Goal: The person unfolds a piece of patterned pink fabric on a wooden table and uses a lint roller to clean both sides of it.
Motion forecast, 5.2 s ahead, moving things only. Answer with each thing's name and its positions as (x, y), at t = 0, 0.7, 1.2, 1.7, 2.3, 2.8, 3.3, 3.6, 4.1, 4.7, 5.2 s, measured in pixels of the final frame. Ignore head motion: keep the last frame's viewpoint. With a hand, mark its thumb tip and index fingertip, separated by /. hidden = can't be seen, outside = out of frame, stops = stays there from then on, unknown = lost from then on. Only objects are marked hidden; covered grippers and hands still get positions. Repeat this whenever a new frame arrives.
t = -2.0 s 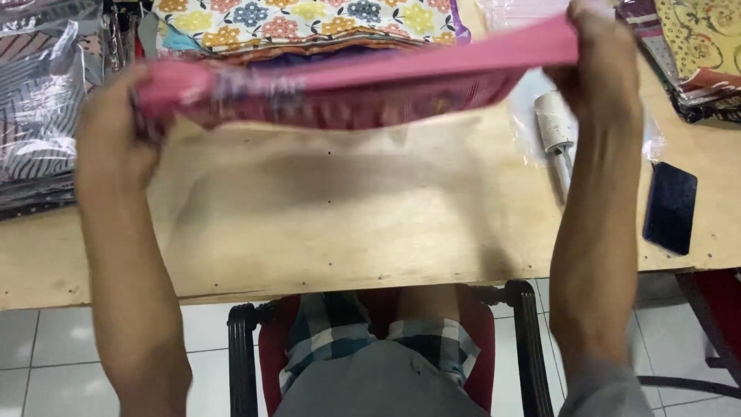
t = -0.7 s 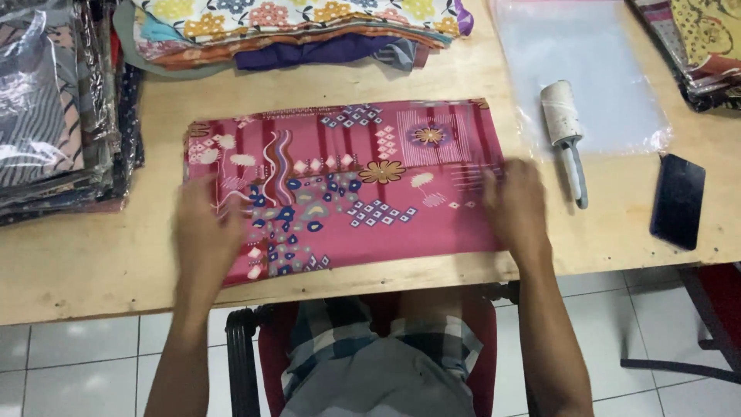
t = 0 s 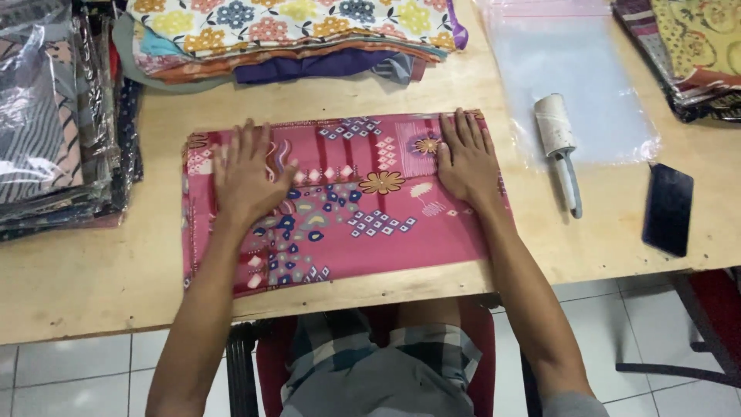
white lint roller: (559, 146) (559, 146) (563, 145) (395, 254) (403, 254) (471, 240) (515, 231) (421, 246) (395, 247) (517, 225) (457, 231)
left hand: (297, 163)/(268, 126) (250, 176)/(230, 141) (286, 209)/(260, 172) (301, 238)/(280, 199) (308, 245)/(278, 198) (310, 246)/(280, 202) (308, 248)/(279, 204) (325, 239)/(293, 197) (336, 243)/(313, 199) stops
right hand: (440, 146)/(442, 116) (499, 135)/(505, 117) (560, 168)/(578, 169) (403, 288)/(405, 279) (405, 282)/(421, 295) (469, 261)/(479, 284) (512, 252)/(520, 266) (421, 275)/(427, 264) (396, 271)/(408, 270) (513, 244)/(519, 258) (452, 261)/(460, 264)

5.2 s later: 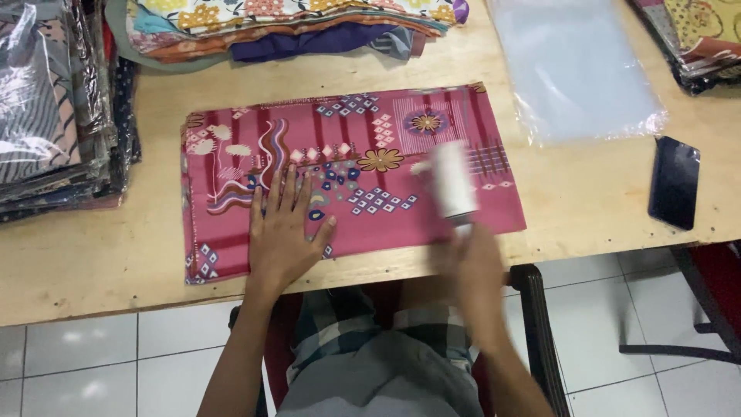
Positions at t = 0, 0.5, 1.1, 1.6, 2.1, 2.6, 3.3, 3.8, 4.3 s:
white lint roller: (459, 206) (414, 221) (526, 202) (403, 189) (455, 160) (498, 144) (461, 124) (485, 123) (417, 145)
left hand: (337, 220)/(311, 176) (337, 220)/(310, 175) (337, 220)/(310, 177) (341, 179)/(320, 148) (343, 167)/(320, 127) (339, 161)/(317, 128) (325, 142)/(303, 107) stops
right hand: (454, 237)/(463, 240) (413, 244)/(429, 243) (522, 221)/(529, 235) (404, 212)/(416, 217) (455, 181)/(468, 185) (491, 166)/(503, 170) (460, 143)/(474, 146) (482, 145)/(497, 143) (419, 171)/(435, 168)

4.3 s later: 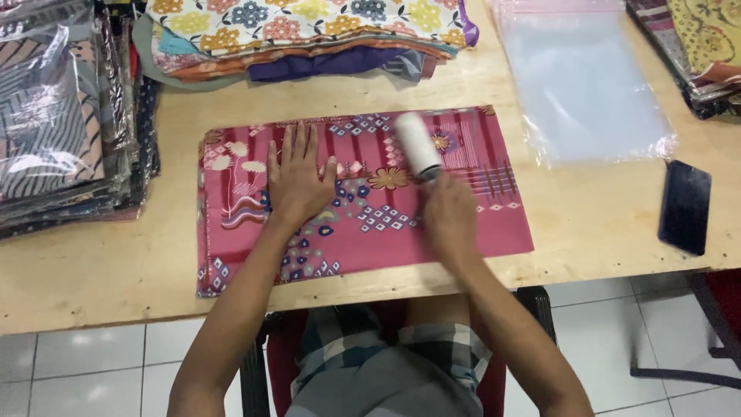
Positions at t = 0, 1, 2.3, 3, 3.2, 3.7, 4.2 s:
white lint roller: (427, 164) (387, 169) (483, 180) (406, 237) (444, 227) (535, 210) (448, 237)
left hand: (335, 160)/(317, 127) (335, 159)/(318, 128) (358, 181)/(338, 142) (361, 226)/(347, 182) (368, 234)/(345, 185) (368, 232)/(344, 184) (360, 225)/(344, 183)
right hand: (429, 189)/(445, 187) (390, 191)/(408, 184) (480, 199)/(495, 205) (404, 260)/(423, 263) (441, 246)/(457, 252) (525, 234)/(533, 244) (441, 258)/(461, 265)

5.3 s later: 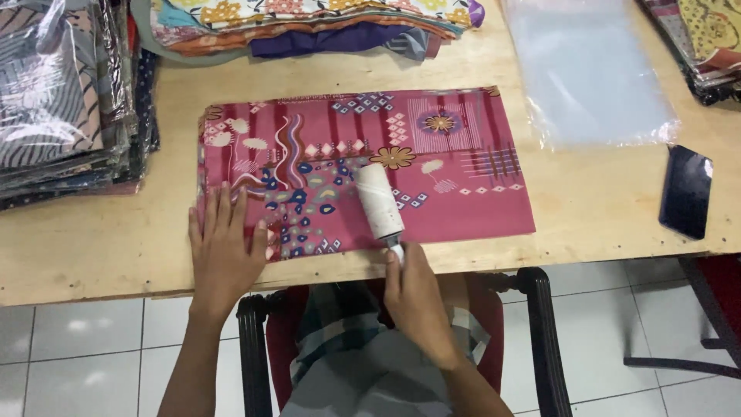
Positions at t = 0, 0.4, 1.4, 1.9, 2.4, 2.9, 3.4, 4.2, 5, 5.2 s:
white lint roller: (388, 228) (352, 222) (347, 223) (208, 242) (409, 217) (250, 223) (294, 223) (210, 244) (396, 159) (343, 152)
left hand: (265, 223)/(243, 186) (360, 246)/(366, 245) (356, 250)/(344, 248) (225, 265)/(200, 268) (410, 245)/(395, 240) (261, 255)/(247, 252) (296, 258)/(273, 251) (221, 264)/(204, 271) (396, 188)/(384, 174) (346, 184)/(333, 166)
right hand: (392, 255)/(390, 260) (357, 258)/(363, 234) (471, 173)/(475, 143) (472, 175)/(474, 144) (475, 174)/(477, 144) (476, 174)/(476, 145) (477, 174)/(478, 144) (475, 175)/(476, 144) (472, 177)/(471, 149) (471, 179)/(470, 149)

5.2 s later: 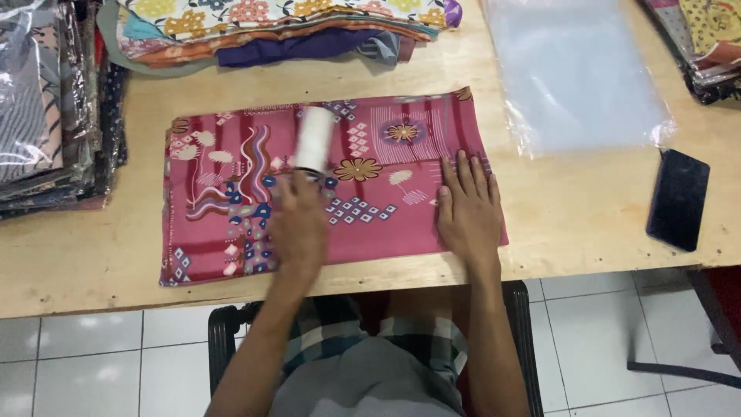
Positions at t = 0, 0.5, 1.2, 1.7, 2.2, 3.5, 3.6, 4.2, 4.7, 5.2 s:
white lint roller: (309, 166) (173, 160) (274, 181) (174, 183) (467, 150) (481, 141) (481, 141) (481, 141) (483, 141) (434, 138)
left hand: (313, 199)/(300, 180) (187, 180)/(166, 176) (275, 215)/(259, 203) (194, 209)/(187, 209) (305, 213)/(304, 198) (198, 143)/(187, 136) (188, 133)/(178, 122) (242, 167)/(215, 141) (237, 190)/(208, 158) (392, 183)/(398, 180)
right hand: (442, 192)/(442, 161) (439, 181)/(443, 158) (426, 125)/(432, 98) (415, 128)/(419, 99) (441, 166)/(444, 174) (404, 137)/(404, 116) (404, 137)/(405, 116) (394, 151)/(405, 113) (465, 169)/(494, 150) (432, 187)/(444, 175)

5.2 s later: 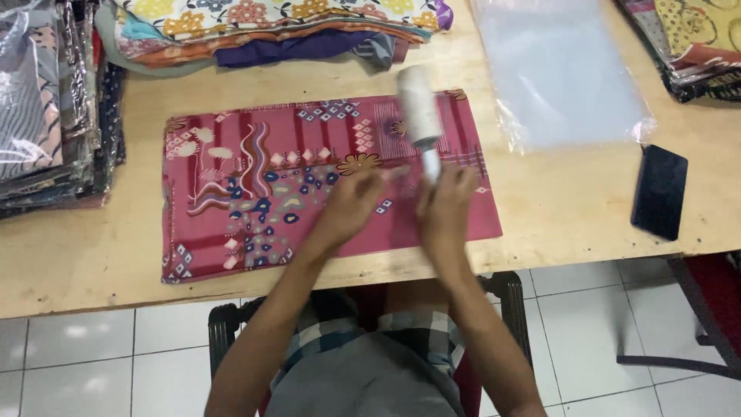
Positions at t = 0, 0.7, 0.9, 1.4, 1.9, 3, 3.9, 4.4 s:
white lint roller: (425, 134) (354, 146) (340, 155) (263, 145) (153, 154) (168, 184) (331, 142) (183, 146)
left hand: (386, 177)/(391, 175) (350, 182)/(345, 175) (340, 191)/(336, 182) (274, 186)/(266, 176) (163, 189)/(160, 187) (181, 216)/(167, 212) (329, 179)/(322, 177) (187, 176)/(179, 172)
right hand: (424, 182)/(436, 170) (430, 126)/(444, 98) (422, 133)/(437, 103) (425, 132)/(437, 102) (429, 129)/(440, 98) stops

